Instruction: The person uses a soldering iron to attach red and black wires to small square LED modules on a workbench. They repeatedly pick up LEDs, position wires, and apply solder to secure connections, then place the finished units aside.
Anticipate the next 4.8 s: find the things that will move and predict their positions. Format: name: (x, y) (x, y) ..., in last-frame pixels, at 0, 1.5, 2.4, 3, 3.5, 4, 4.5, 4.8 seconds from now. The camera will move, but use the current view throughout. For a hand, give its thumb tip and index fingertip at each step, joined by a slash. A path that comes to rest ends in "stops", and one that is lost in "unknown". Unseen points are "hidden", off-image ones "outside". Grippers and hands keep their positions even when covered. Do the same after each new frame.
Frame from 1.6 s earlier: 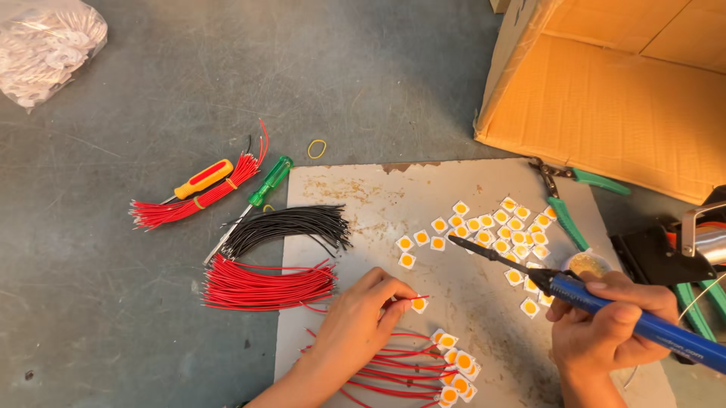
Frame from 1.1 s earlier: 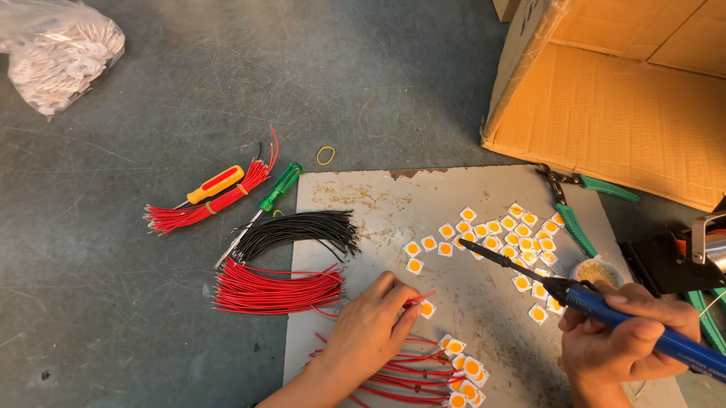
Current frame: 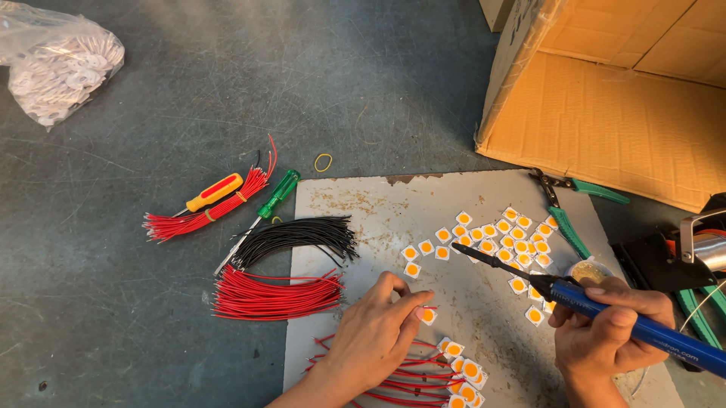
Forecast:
blue soldering iron: (590, 304) (598, 305) (557, 368) (553, 366) (552, 366) (567, 362) (559, 364) (554, 367)
thin red wire: (377, 315) (374, 316) (364, 328) stops
left hand: (419, 316)/(426, 299) (412, 322)/(412, 313) (406, 335)/(409, 325) (408, 335)/(408, 326) (409, 335)/(409, 324) (413, 332)/(410, 325) stops
right hand: (617, 317)/(605, 297) (646, 328)/(631, 304) (564, 371)/(550, 347) (558, 370)/(547, 345) (554, 366)/(544, 344) (578, 366)/(566, 344) (565, 368)/(555, 349) (556, 363)/(551, 352)

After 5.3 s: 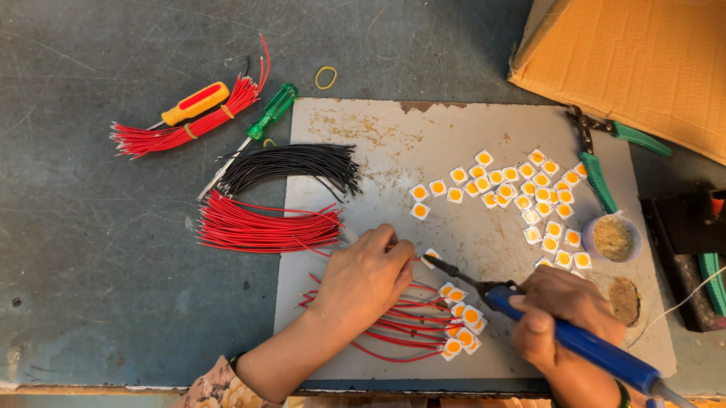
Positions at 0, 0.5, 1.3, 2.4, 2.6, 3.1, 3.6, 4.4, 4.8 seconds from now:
blue soldering iron: (533, 317) (554, 301) (652, 223) (621, 220) (618, 222) (616, 223) (624, 229) stops
square white and yellow LED module: (430, 258) (428, 256) (448, 281) (449, 288) stops
thin red wire: (361, 261) (363, 256) (385, 275) (401, 282) stops
square white and yellow LED module: (420, 211) (420, 211) (420, 211) (403, 203) (402, 218) (423, 255) (421, 258) stops
square white and yellow LED module: (419, 193) (419, 193) (419, 193) hidden hidden (437, 241) stops
left hand: (407, 266)/(405, 258) (406, 264)/(402, 256) (419, 288)/(416, 281) (401, 201)/(406, 188) (399, 216)/(404, 207) (415, 255)/(416, 239) (416, 251)/(408, 244) (421, 266)/(414, 252) (415, 246)/(408, 242)
right hand: (535, 310)/(539, 300) (571, 308)/(562, 283) outside/(683, 241) (660, 219)/(628, 218) (654, 223)/(624, 221) (647, 231)/(623, 224) (672, 254)/(645, 238) (663, 257)/(636, 239) (676, 255)/(652, 242)

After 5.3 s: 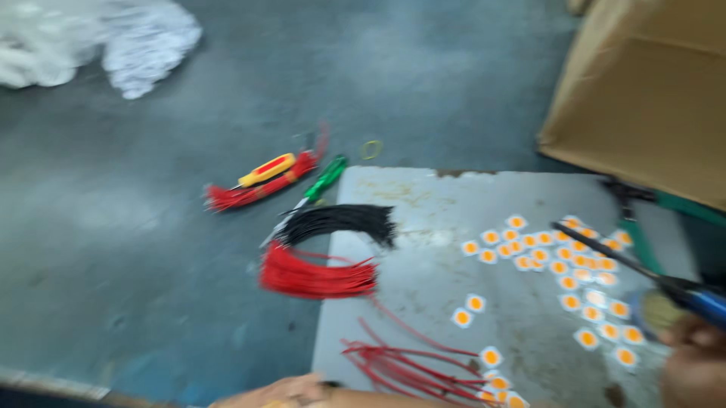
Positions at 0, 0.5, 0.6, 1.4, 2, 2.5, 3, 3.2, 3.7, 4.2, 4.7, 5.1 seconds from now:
blue soldering iron: (675, 289) (647, 265) (644, 266) (666, 296) (647, 280) (669, 292) outside (717, 283) (699, 286) (698, 285) (698, 291) (685, 287)
square white and yellow LED module: (462, 317) (462, 317) (462, 317) (462, 317) (462, 317) (462, 317) (462, 317) (462, 317) (462, 317) (462, 317) (459, 320) (464, 339)
right hand: outside/(696, 320) (715, 301)/(671, 315) (720, 303)/(672, 315) outside/(708, 309) outside/(684, 311) outside/(703, 308) outside outside outside outside outside outside

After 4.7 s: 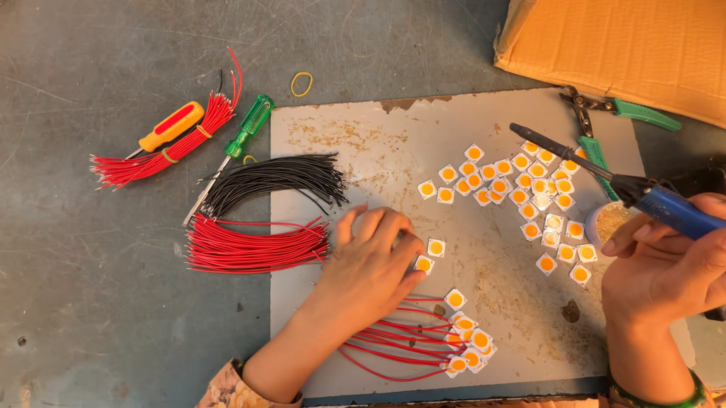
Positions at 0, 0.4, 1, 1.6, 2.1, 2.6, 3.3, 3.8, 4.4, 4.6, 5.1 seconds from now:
blue soldering iron: (647, 198) (637, 197) (625, 200) (623, 197) (620, 197) (624, 202) (591, 167) (593, 160) (607, 175) (616, 181) (609, 183)
square white and yellow LED module: (423, 265) (430, 283) (422, 279) (422, 279) (422, 279) (423, 280) (427, 270) (427, 270) (427, 270) (426, 270) (425, 255)
left hand: (421, 280)/(417, 257) (423, 273)/(416, 253) (405, 248)/(418, 237) (411, 255)/(401, 235) (415, 255)/(417, 242) (416, 291)/(419, 274) (297, 220)/(292, 204) (345, 289)/(347, 268) (372, 289)/(375, 271) (411, 280)/(414, 269) (414, 259)/(417, 246)
right hand: outside/(680, 220) (718, 240)/(674, 218) (684, 225)/(655, 209) (685, 226)/(651, 212) (689, 222)/(652, 212) (693, 227)/(659, 209) (652, 224)/(604, 222) (655, 212)/(607, 214) (670, 210)/(636, 193) (687, 207)/(646, 194) (678, 222)/(640, 204)

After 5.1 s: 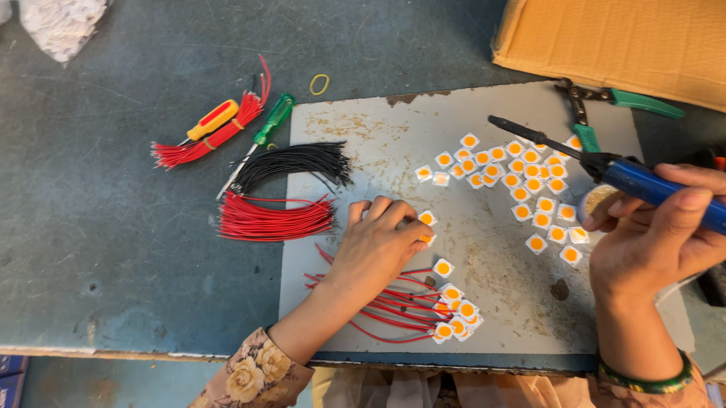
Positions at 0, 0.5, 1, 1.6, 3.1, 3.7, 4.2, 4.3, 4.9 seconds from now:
blue soldering iron: (618, 175) (597, 172) (594, 183) (596, 187) (563, 284) (555, 283) (546, 285) (544, 285) (534, 291)
left hand: (423, 248)/(426, 235) (314, 208)/(314, 196) (315, 205)/(312, 200) (275, 162)/(272, 155) (420, 262)/(417, 251) (417, 262)/(417, 252) (420, 258)/(417, 252) stops
right hand: (688, 211)/(654, 196) (670, 207)/(636, 190) (667, 214)/(632, 195) (664, 216)/(634, 200) (584, 290)/(574, 260) (567, 285)/(561, 259) (545, 284)/(551, 267) (539, 280)/(548, 266) (518, 275)/(529, 267)

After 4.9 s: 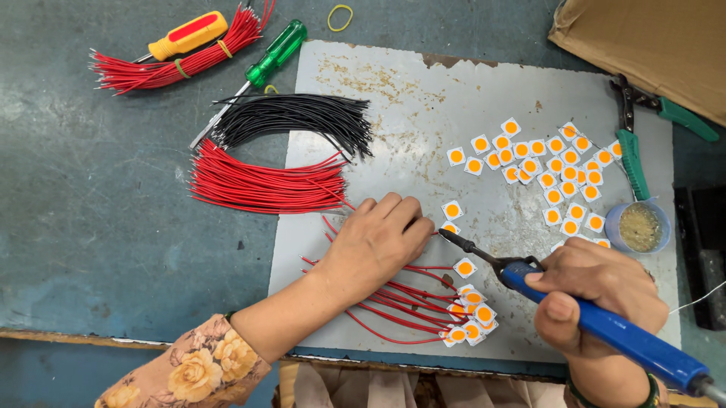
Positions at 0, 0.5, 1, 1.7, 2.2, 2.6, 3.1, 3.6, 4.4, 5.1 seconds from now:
blue soldering iron: (565, 304) (581, 297) (572, 299) (581, 300) (619, 261) (546, 228) (601, 233) (593, 211) (604, 217) (587, 209)
square white and yellow LED module: (449, 230) (449, 230) (449, 230) (449, 230) (444, 232) (397, 225) (451, 244) (478, 261) stops
thin red wire: (381, 227) (383, 227) (383, 227) (382, 225) (366, 224) (359, 220) (370, 222) (383, 226) (384, 256) (378, 261)
left hand: (422, 242)/(422, 232) (418, 239)/(421, 233) (416, 240)/(418, 233) (418, 239)/(421, 230) (394, 245)/(395, 233) (368, 220)/(372, 212) (401, 247)/(400, 236) (330, 206)/(336, 183) (358, 270)/(375, 240) (300, 192)/(294, 186)
right hand: (558, 289)/(554, 275) (591, 308)/(582, 268) (569, 299)/(564, 272) (581, 304)/(572, 271) (650, 271)/(612, 248) (561, 232)/(539, 221) (634, 237)/(597, 219) (671, 238)/(620, 221) (670, 242)/(627, 219) (663, 232)/(611, 222)

